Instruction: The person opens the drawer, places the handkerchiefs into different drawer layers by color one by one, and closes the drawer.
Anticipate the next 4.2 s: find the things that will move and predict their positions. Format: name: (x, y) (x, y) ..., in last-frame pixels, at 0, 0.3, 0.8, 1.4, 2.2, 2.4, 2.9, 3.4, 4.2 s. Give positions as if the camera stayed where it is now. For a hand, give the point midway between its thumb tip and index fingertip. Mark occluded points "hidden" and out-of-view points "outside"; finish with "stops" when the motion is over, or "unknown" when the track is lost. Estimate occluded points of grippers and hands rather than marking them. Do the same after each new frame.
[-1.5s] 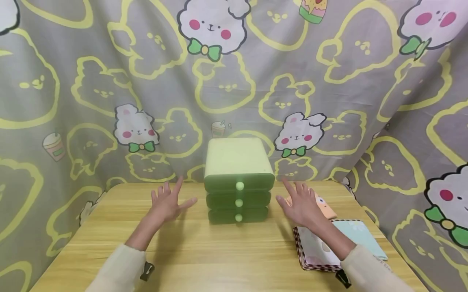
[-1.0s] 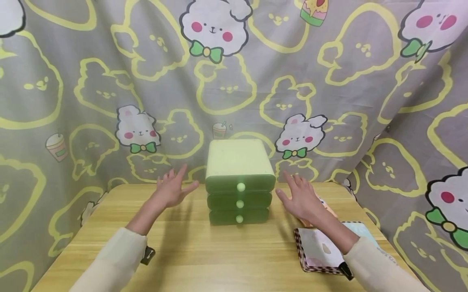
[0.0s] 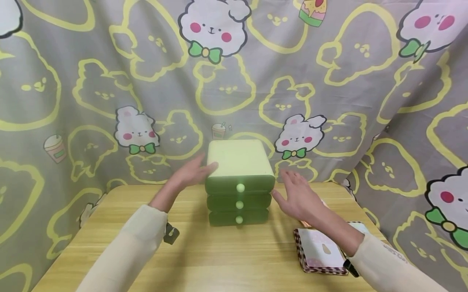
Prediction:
green plastic drawer with round knob: (240, 184) (240, 184) (240, 184) (239, 183) (240, 184) (240, 184) (240, 184) (240, 190) (241, 200)
right hand: (280, 181) (277, 187) (262, 196) (241, 192) (238, 189) (238, 189) (238, 191) (239, 201) (242, 222)

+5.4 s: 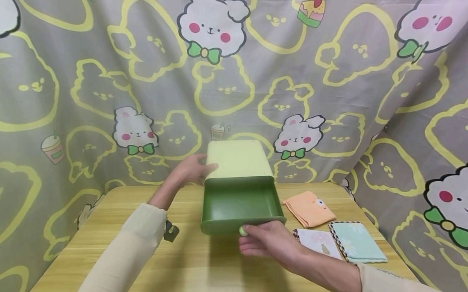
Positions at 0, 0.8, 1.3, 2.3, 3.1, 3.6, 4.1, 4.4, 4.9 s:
right hand: (244, 235) (244, 242) (252, 242) (287, 181) (311, 172) (318, 180) (325, 189) (328, 192) (329, 197)

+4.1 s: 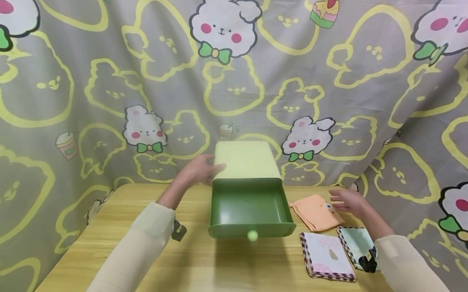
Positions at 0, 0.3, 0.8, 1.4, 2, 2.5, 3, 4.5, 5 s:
folded orange handkerchief: (317, 213) (317, 213) (317, 213) (317, 212) (315, 213) (315, 213) hidden (316, 205) (316, 197)
right hand: (334, 192) (337, 196) (338, 201) (334, 208) (330, 214) (329, 213) unknown

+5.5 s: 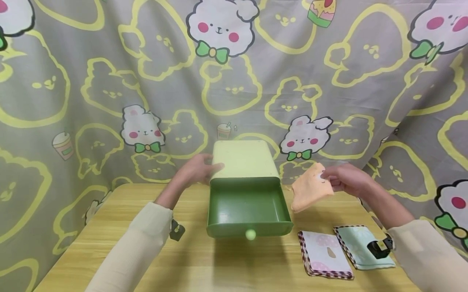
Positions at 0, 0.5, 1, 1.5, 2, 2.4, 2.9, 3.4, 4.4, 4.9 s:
folded orange handkerchief: (311, 187) (308, 178) (309, 170) (305, 171) (290, 178) (274, 184) (270, 186) (266, 193) (269, 200) (264, 201)
right hand: (320, 179) (318, 168) (319, 154) (313, 155) (299, 160) (282, 167) (279, 172) (279, 183) (285, 192) (280, 195)

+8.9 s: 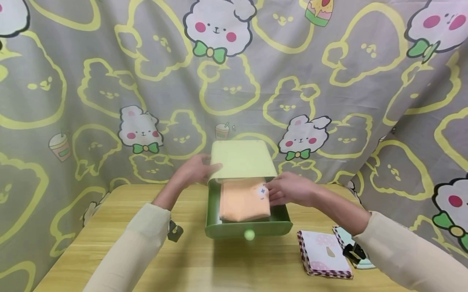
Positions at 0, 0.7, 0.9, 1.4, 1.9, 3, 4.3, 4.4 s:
green plastic drawer with round knob: (246, 208) (246, 208) (246, 208) (246, 208) (246, 208) (246, 208) (246, 197) (245, 195)
right hand: (264, 191) (269, 185) (266, 182) (256, 187) (246, 226) (249, 245) (248, 209) (247, 207)

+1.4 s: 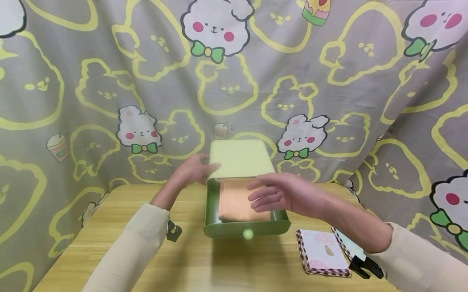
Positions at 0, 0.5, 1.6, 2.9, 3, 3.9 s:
green plastic drawer with round knob: (245, 208) (245, 208) (245, 208) (244, 196) (244, 195) (242, 185)
right hand: (254, 186) (243, 225) (248, 244) (246, 208) (245, 207) (242, 190)

